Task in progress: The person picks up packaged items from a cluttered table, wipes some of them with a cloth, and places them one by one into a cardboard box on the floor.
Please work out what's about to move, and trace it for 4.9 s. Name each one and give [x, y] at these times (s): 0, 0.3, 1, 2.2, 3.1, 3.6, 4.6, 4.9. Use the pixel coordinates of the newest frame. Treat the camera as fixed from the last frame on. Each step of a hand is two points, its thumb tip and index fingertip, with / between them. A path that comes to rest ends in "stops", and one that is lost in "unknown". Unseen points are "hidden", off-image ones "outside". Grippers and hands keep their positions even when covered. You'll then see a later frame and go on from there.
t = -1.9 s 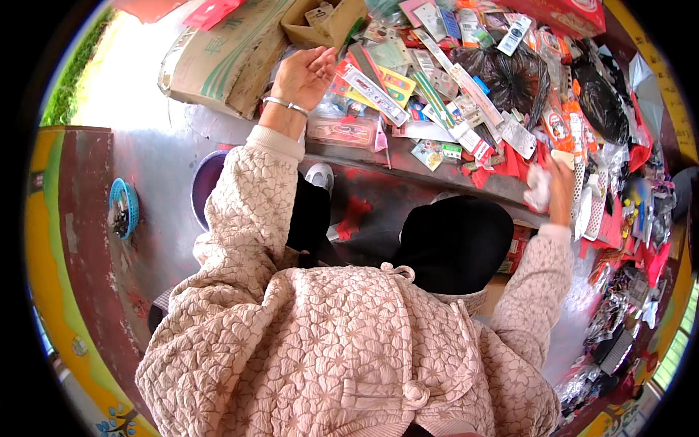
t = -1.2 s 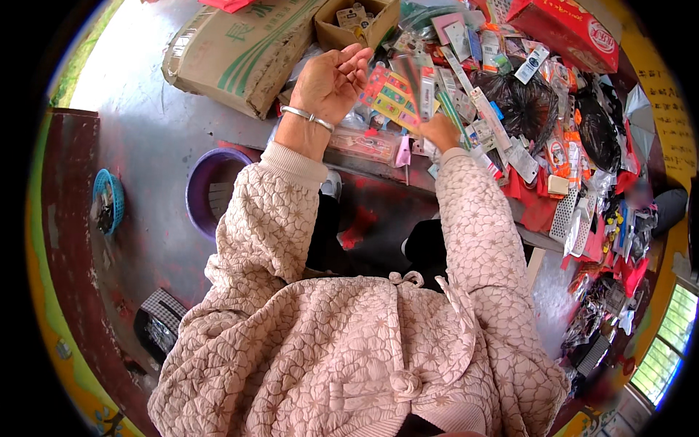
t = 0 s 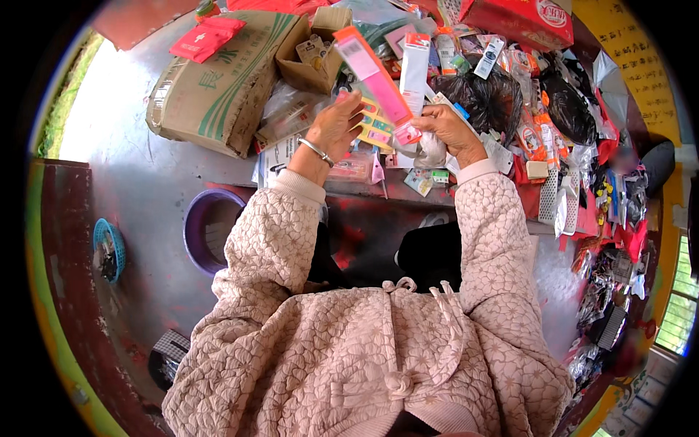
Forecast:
white wiping cloth: [431, 149] [405, 161] [429, 136] [456, 133] [475, 97] [451, 148] [490, 124] [411, 104]
pink packaged ruler: [379, 87] [339, 100] [369, 106] [406, 139] [421, 147] [407, 123] [417, 136] [397, 118]
steel ruler in orange sleeve: [370, 80] [334, 94] [379, 113] [411, 148] [429, 159] [418, 138] [433, 162] [422, 137]
clear packaged ruler with red top: [414, 76] [414, 104] [433, 79] hidden hidden hidden hidden hidden
left hand: [357, 97]/[364, 97] [332, 87]/[344, 88] [362, 98]/[392, 115] [407, 125]/[430, 128] [415, 172]/[432, 142] [417, 149]/[422, 131] [411, 167]/[414, 154] [404, 147]/[406, 139]
right hand: [413, 122]/[408, 124] [396, 126]/[387, 128] [430, 90]/[418, 102] [444, 97]/[447, 75] [495, 82]/[496, 79] [435, 102]/[439, 110] [508, 89]/[511, 88] [418, 113]/[420, 107]

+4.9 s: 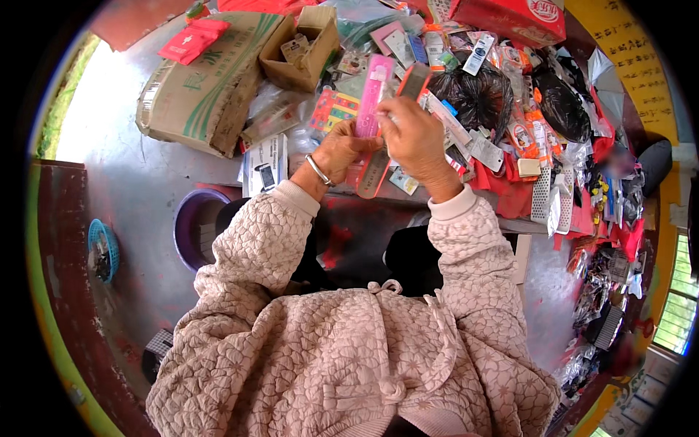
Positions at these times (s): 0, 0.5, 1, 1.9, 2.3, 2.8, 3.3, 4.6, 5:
white wiping cloth: [387, 98] [427, 151] [422, 161] [422, 147] [432, 164] [406, 184] [359, 103] [423, 148] [392, 112]
pink packaged ruler: [369, 113] [380, 110] [366, 135] [326, 109] [340, 106] [344, 103] [373, 129] [390, 143] [383, 168]
steel ruler in orange sleeve: [392, 130] [401, 134] [388, 148] [344, 96] [401, 85] [359, 92] [373, 152] [370, 149] [363, 164]
left hand: [382, 143]/[384, 135] [388, 145]/[388, 136] [384, 136]/[394, 141] [330, 83]/[356, 80] [331, 81]/[364, 78] [340, 89]/[371, 77] [375, 134]/[387, 119] [387, 153]/[400, 140] [387, 172]/[403, 154]
right hand: [394, 107]/[397, 101] [406, 104]/[400, 107] [385, 123]/[393, 129] [407, 104]/[407, 123] [410, 125]/[411, 131] [381, 139]/[372, 147] [363, 123]/[363, 115] [413, 107]/[410, 93] [387, 103]/[389, 95]

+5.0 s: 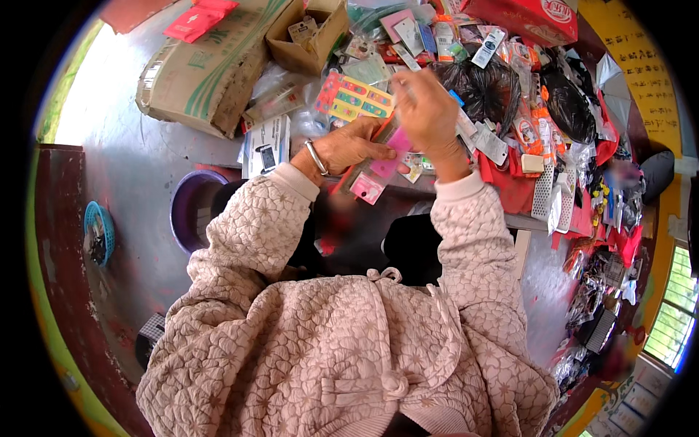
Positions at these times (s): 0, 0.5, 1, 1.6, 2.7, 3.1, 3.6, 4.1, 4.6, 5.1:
white wiping cloth: [402, 96] [434, 147] [419, 175] [436, 172] [434, 145] [419, 168] [434, 152] [453, 133] [435, 118] [417, 161]
pink packaged ruler: [389, 153] [374, 95] [366, 109] [377, 112] [361, 96] [366, 105] [362, 114] [362, 116] [335, 83] [360, 98]
steel ruler in orange sleeve: [369, 147] [359, 107] [357, 129] [364, 142] [351, 127] [353, 128] [359, 133] [364, 136] [347, 102] [363, 121]
left hand: [393, 156]/[410, 140] [377, 102]/[387, 88] [351, 70]/[375, 68] [360, 78]/[377, 79] [339, 69]/[352, 70] [346, 69]/[362, 76] [339, 71]/[372, 84] [351, 84]/[361, 77] [305, 58]/[314, 49] [347, 66]/[365, 63]
right hand: [397, 87]/[400, 78] [427, 87]/[418, 115] [378, 140]/[386, 148] [398, 136]/[398, 139] [411, 108]/[417, 106] [386, 135]/[393, 134] [390, 148]/[393, 148] [441, 95]/[444, 94] [433, 116]/[438, 113] [389, 126]/[397, 133]

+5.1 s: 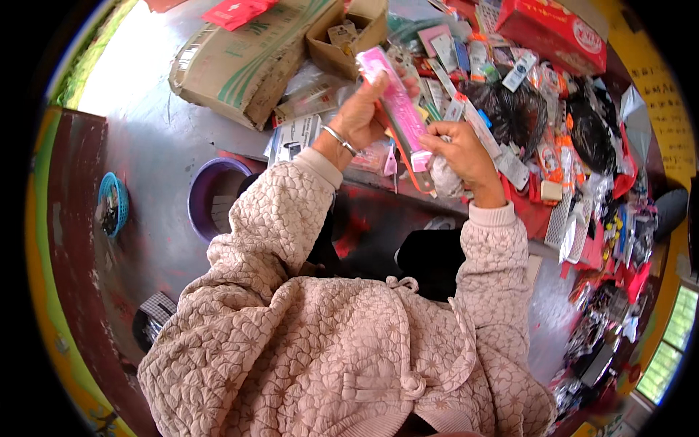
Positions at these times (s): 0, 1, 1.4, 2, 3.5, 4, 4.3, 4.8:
white wiping cloth: [444, 177] [437, 184] [428, 134] [477, 157] [452, 162] [453, 154] [486, 139] [488, 126]
pink packaged ruler: [396, 108] [406, 114] [412, 150] [414, 155] [414, 169] [413, 152] [418, 146] [405, 131]
steel ruler in orange sleeve: [396, 131] [401, 119] [405, 160] [414, 155] [418, 154] [407, 138] [409, 126] [391, 125]
left hand: [387, 76]/[404, 75] [392, 88]/[413, 87] [416, 125]/[424, 128] [420, 129]/[434, 138] [421, 124]/[436, 143] [420, 122]/[442, 144] [422, 147]/[445, 141] [417, 121]/[435, 114]
right hand: [422, 139]/[428, 147] [416, 140]/[414, 149] [431, 114]/[434, 109] [490, 107]/[478, 120] [450, 109]/[439, 110] [438, 108]/[448, 117] [494, 94]/[492, 102] [508, 90]/[511, 93]

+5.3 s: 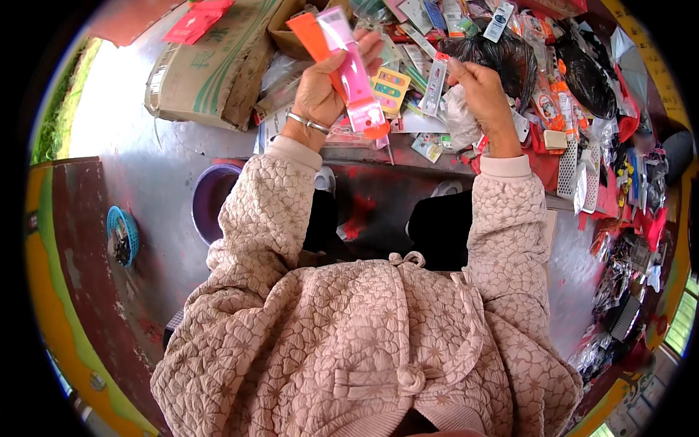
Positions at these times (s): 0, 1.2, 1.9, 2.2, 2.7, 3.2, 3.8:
white wiping cloth: [461, 116] [485, 257] [496, 249] [501, 246] [508, 240] [458, 99] [479, 101]
pink packaged ruler: [352, 71] [505, 240] [490, 238] hidden hidden hidden hidden
steel ruler in orange sleeve: [332, 72] [507, 225] [498, 223] [502, 221] hidden hidden hidden
clear packaged ruler with red top: [434, 85] [434, 85] [434, 85] [434, 85] [434, 85] [434, 85] [468, 42]
left hand: [346, 49]/[367, 34] [414, 107]/[422, 111] [388, 122]/[391, 125] [390, 123]/[394, 126] [400, 98]/[407, 103] [365, 57]/[377, 57] [332, 48]/[345, 46]
right hand: [443, 68]/[443, 84] [497, 253]/[497, 251] [497, 232]/[496, 235] [492, 221]/[493, 228] [518, 214]/[520, 223] [436, 119]/[457, 107] [482, 76]/[478, 79]

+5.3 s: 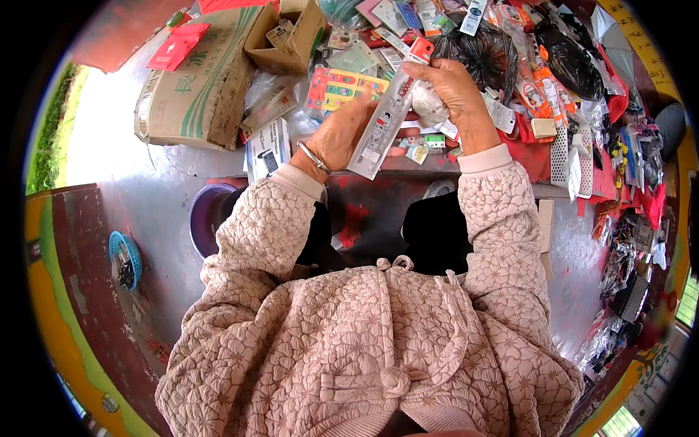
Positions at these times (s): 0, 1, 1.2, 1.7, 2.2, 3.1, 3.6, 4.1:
white wiping cloth: [428, 102] [404, 119] [407, 68] [410, 128] [558, 166] [504, 220] [487, 235] [448, 124]
clear packaged ruler with red top: [389, 111] [342, 88] [368, 101] [371, 94] [555, 126] [495, 211] hidden hidden
left hand: [380, 96]/[410, 108] [338, 81]/[359, 73] [373, 100]/[386, 93] [365, 89]/[380, 87] [379, 113]/[391, 114] [369, 134]/[372, 137] [383, 124]/[394, 129] [421, 154]/[428, 160]
right hand: [409, 64]/[408, 70] [400, 89]/[400, 94] [405, 67]/[404, 66] [399, 77]/[397, 89] [555, 131]/[549, 133] [497, 226]/[500, 217] [499, 220]/[501, 219] [433, 109]/[443, 104]

